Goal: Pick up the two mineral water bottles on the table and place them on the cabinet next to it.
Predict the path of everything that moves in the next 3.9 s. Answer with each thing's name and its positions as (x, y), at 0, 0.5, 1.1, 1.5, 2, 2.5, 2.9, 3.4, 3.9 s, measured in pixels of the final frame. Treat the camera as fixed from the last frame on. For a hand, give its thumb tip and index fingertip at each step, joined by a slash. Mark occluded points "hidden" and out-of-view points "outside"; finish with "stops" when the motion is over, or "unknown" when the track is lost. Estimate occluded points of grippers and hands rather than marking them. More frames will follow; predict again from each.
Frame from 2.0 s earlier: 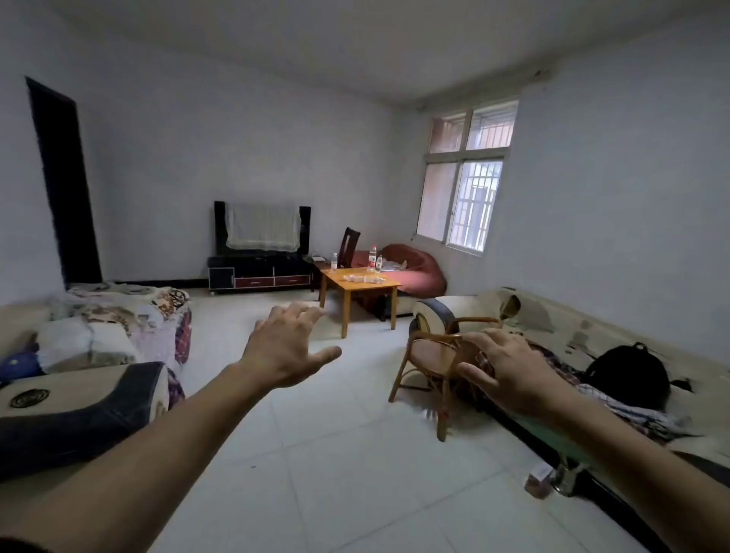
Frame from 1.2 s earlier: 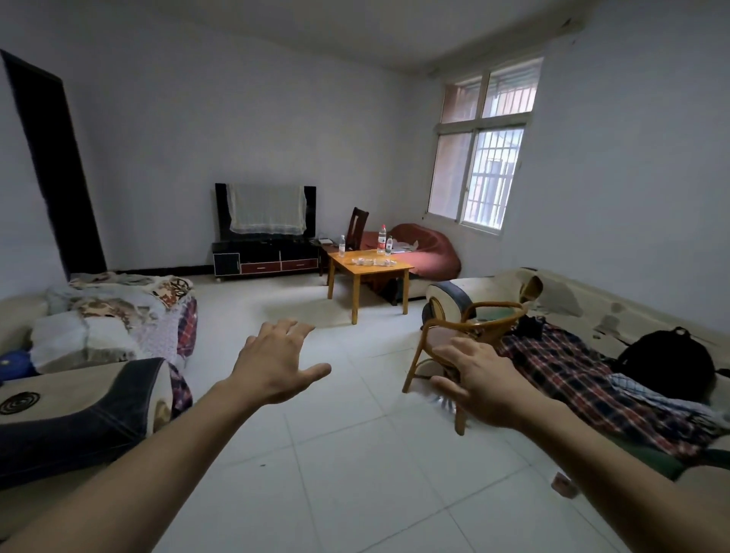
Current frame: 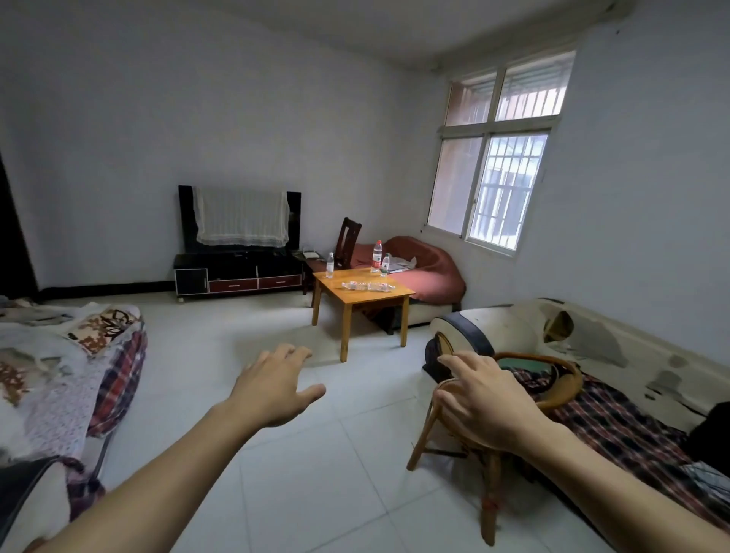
left hand: (324, 382)/(310, 346) (354, 305)/(347, 285) (344, 269)/(338, 258) (342, 264)/(337, 254) (362, 246)/(358, 239) (367, 242)/(363, 236) (367, 236)/(364, 231) (380, 230)/(376, 227) (379, 230)/(376, 229)
right hand: (432, 386)/(437, 350) (421, 300)/(426, 286) (389, 266)/(394, 259) (379, 261)/(385, 255) (392, 250)/(396, 246) (390, 242)/(394, 238) (390, 236)/(393, 232) (400, 228)/(404, 228) (396, 229)/(399, 228)

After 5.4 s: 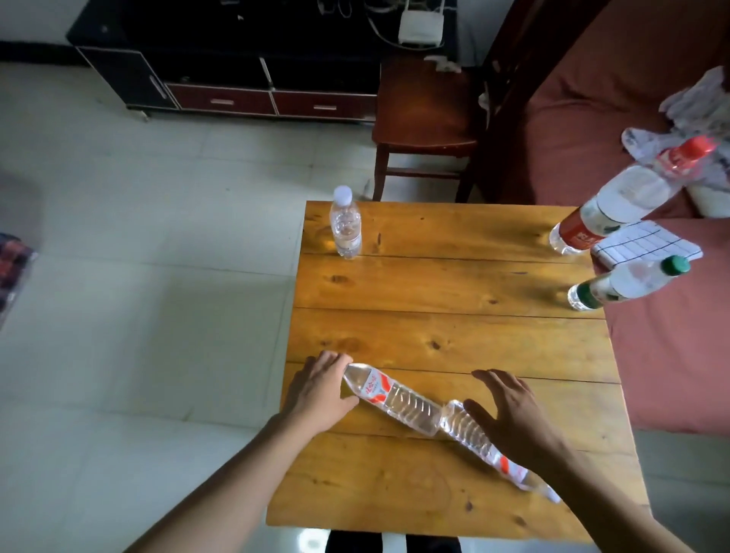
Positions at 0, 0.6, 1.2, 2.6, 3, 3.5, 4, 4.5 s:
clear water bottle with white cap and red-white label: (394, 398) (392, 400) (398, 372) (373, 347) stops
clear water bottle with white cap and red-white label: (485, 445) (485, 445) (485, 445) (485, 445) (485, 445) (496, 450) (498, 422) (456, 398)
left hand: (358, 396)/(353, 363) (336, 387)/(347, 368) (381, 372)/(386, 349) (487, 418)/(489, 381) (489, 440)/(490, 412) (474, 427)/(472, 402) (464, 398)/(459, 373) (440, 390)/(434, 364)
right hand: (462, 401)/(472, 367) (437, 409)/(446, 380) (457, 407)/(469, 375) (553, 469)/(569, 440) (537, 499)/(554, 463) (547, 501)/(551, 485) (533, 447)/(538, 421) (463, 412)/(476, 384)

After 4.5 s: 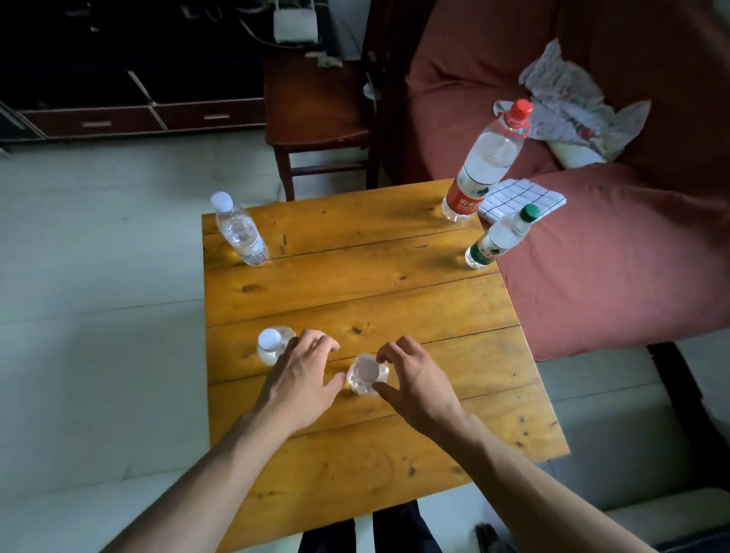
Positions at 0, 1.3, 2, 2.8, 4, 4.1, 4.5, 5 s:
clear water bottle with white cap and red-white label: (275, 345) (281, 349) (307, 382) (301, 376) (161, 154) (155, 181) outside hidden
clear water bottle with white cap and red-white label: (368, 374) (382, 377) (381, 372) (386, 371) (457, 159) (451, 168) (361, 204) (100, 370)
left hand: (347, 371)/(338, 348) (288, 373)/(277, 334) (316, 406)/(300, 366) (316, 398)/(290, 363) (228, 225)/(91, 83) (223, 261)/(93, 119) (116, 430)/outside unknown
right hand: (372, 385)/(380, 356) (357, 399)/(370, 361) (356, 397)/(365, 355) (355, 391)/(375, 357) (421, 207)/(553, 25) (412, 233)/(538, 53) (333, 357)/(406, 155) unknown

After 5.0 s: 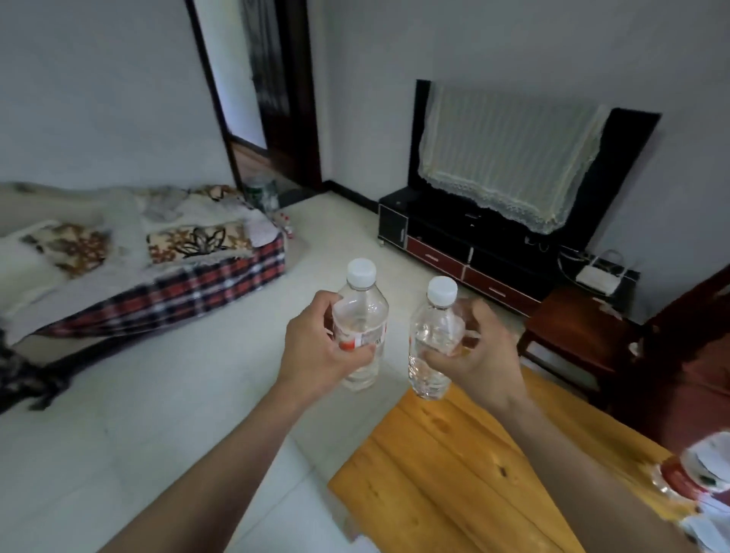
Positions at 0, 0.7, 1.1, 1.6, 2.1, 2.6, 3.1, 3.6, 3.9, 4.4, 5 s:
clear water bottle with white cap and red-white label: (359, 326) outside outside outside outside outside outside outside outside outside outside
clear water bottle with white cap and red-white label: (436, 340) (7, 369) outside outside outside outside outside outside outside outside outside
left hand: (376, 349)/(350, 313) outside outside outside outside outside outside outside outside outside outside
right hand: (419, 352)/(445, 313) (1, 391)/(14, 339) outside outside outside outside outside outside outside outside outside

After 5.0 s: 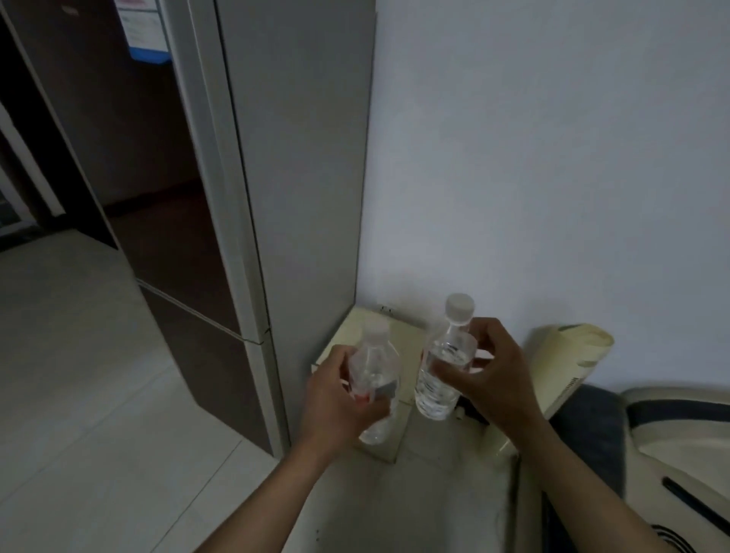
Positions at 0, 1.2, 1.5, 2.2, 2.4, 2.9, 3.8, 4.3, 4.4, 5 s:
clear water bottle with white cap and red-white label: (374, 379) (374, 258) (377, 261) (366, 289) (366, 294) (367, 302) stops
clear water bottle with white cap and red-white label: (445, 359) (420, 264) (417, 265) (405, 299) (402, 307) (402, 311) (391, 308) stops
left hand: (392, 403)/(368, 364) (381, 267)/(371, 249) (383, 269)/(374, 254) (373, 296)/(366, 281) (372, 301)/(365, 286) (372, 308)/(366, 295) (367, 308)/(363, 295) (360, 298)/(363, 288) (363, 288)/(366, 280) (399, 239)/(395, 233)
right hand: (432, 365)/(459, 336) (411, 264)/(426, 250) (407, 264)/(422, 251) (394, 299)/(408, 288) (392, 308)/(405, 297) (393, 313)/(405, 301) (384, 310)/(394, 300) (387, 304)/(400, 293) (389, 299)/(402, 289) (427, 237)/(437, 232)

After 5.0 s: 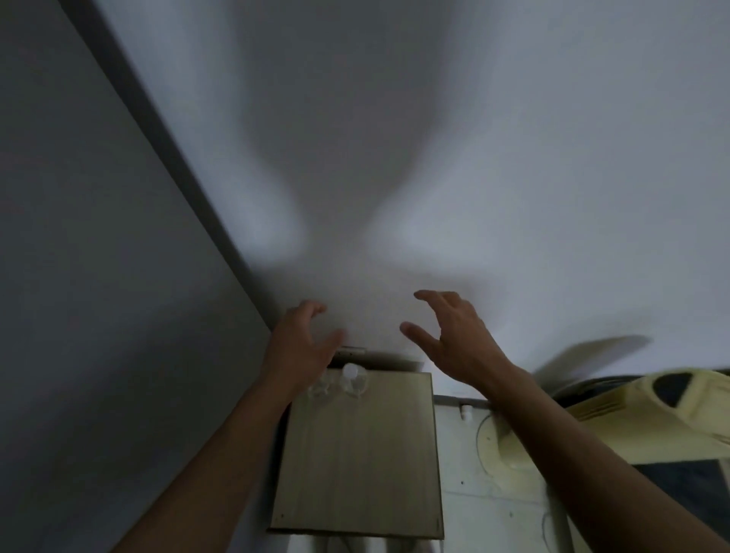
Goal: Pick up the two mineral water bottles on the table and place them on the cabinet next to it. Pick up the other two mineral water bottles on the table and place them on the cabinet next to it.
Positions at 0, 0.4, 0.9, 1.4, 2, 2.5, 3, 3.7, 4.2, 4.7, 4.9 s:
left hand: (339, 333)/(324, 310) (394, 304)/(366, 276) (605, 331)/(576, 294) outside unknown
right hand: (402, 325)/(415, 290) (486, 310)/(499, 261) outside outside unknown

